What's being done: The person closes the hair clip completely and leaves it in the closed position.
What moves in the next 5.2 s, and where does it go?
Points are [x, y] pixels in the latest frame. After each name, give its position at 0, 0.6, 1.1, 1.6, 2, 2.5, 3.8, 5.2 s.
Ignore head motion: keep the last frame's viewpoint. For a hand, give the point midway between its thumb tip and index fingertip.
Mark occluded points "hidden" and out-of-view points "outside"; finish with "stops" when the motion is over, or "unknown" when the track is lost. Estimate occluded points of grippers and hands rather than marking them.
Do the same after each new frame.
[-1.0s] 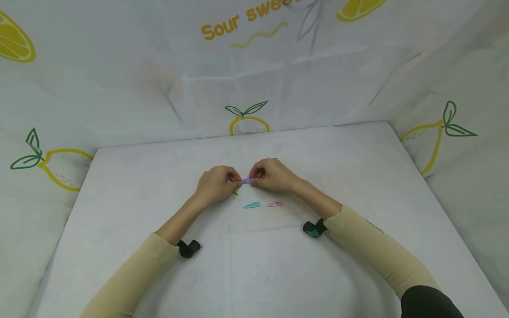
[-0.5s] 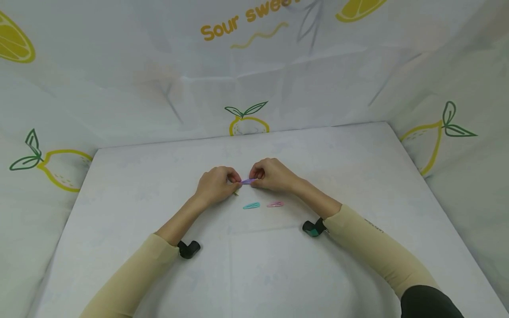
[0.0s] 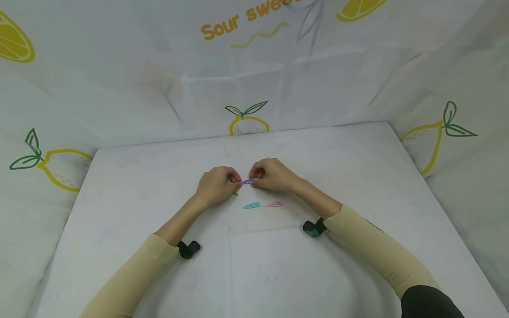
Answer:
left hand: [246, 184] [245, 182] [241, 183] [235, 185] [234, 188] [234, 188] [234, 190] [237, 187]
right hand: [257, 183] [255, 181] [252, 181] [248, 184] [245, 188] [242, 195] [245, 188] [248, 184]

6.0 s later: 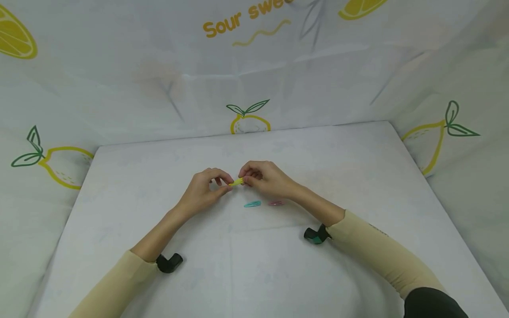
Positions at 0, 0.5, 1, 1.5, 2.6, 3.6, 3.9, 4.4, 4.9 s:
yellow hair clip: [236, 183] [238, 182] [239, 183] [242, 183] [247, 186] stops
left hand: [237, 187] [237, 186] [239, 187] [239, 187] [245, 190] stops
right hand: [248, 180] [248, 182] [250, 185] [252, 185] [257, 188] stops

